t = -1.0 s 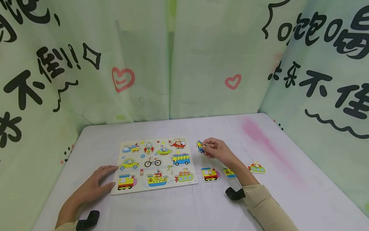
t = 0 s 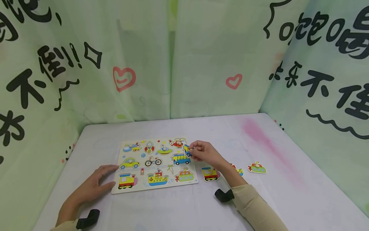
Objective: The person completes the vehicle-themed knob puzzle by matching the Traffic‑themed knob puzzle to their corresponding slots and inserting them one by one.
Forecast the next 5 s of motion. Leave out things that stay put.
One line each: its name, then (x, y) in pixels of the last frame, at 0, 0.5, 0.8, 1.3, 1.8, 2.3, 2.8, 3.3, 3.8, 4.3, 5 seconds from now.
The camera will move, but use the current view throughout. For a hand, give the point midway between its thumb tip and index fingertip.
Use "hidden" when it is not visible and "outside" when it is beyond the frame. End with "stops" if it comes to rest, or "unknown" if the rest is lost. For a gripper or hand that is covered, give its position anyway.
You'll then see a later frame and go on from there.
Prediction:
blue and yellow bus puzzle piece: (188, 151) (183, 154) (181, 157) stops
right hand: (194, 150) (189, 153) (187, 155) (184, 157) (184, 157) (184, 158) (184, 158) (185, 158) (190, 161) (199, 163) (209, 168)

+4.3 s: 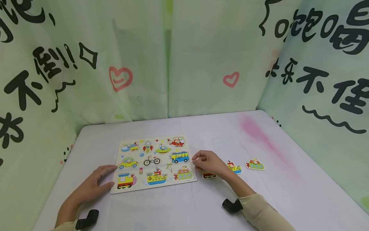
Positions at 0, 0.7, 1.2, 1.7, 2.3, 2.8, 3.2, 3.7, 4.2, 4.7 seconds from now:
red and yellow train puzzle piece: (209, 173) (209, 173) (209, 171) (208, 171) (208, 170) (203, 166) (196, 163) (184, 162) (171, 165) (162, 166)
right hand: (198, 161) (208, 165) (211, 168) (211, 170) (211, 169) (207, 165) (199, 163) (188, 163) (176, 165) (166, 168)

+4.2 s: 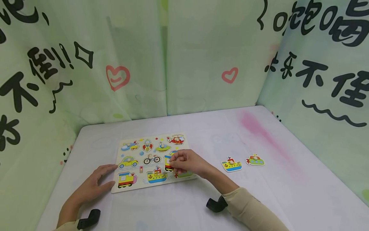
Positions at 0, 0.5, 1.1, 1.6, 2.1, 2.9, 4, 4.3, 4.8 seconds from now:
red and yellow train puzzle piece: (171, 163) (161, 165) (148, 169) (139, 173) (131, 176) (124, 178) (126, 180) stops
right hand: (176, 164) (166, 166) (154, 169) (145, 173) (137, 175) (129, 177) (130, 179) (128, 176) (132, 174)

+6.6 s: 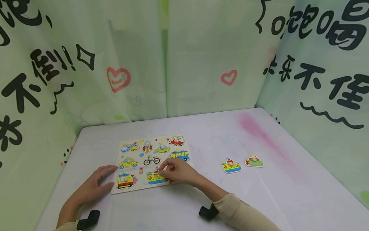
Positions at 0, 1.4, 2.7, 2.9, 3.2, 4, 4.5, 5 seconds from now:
right hand: (165, 172) (203, 166) (226, 163) (229, 163) (231, 163) (232, 163) (232, 163) (232, 160)

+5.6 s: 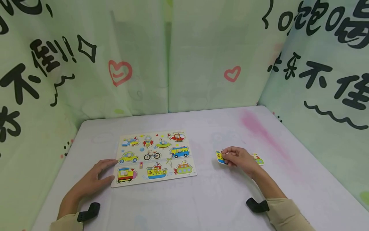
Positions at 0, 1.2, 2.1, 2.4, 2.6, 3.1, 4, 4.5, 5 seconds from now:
yellow and blue ship puzzle piece: (223, 157) (208, 157) (191, 158) (186, 156) (182, 157) (172, 160) (158, 166) (153, 169) (154, 171)
right hand: (226, 155) (210, 155) (196, 157) (191, 156) (187, 155) (178, 158) (163, 164) (159, 166) (159, 169)

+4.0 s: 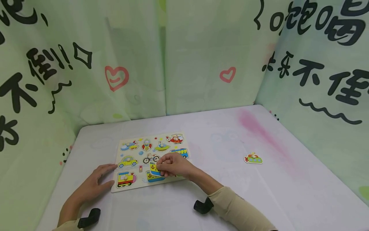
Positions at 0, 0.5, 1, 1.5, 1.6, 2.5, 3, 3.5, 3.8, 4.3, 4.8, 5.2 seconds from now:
right hand: (163, 166) (158, 168) (158, 171) (159, 173) (159, 173) (159, 168) (167, 166) (178, 163) (186, 161) (199, 162) (214, 165) (228, 160)

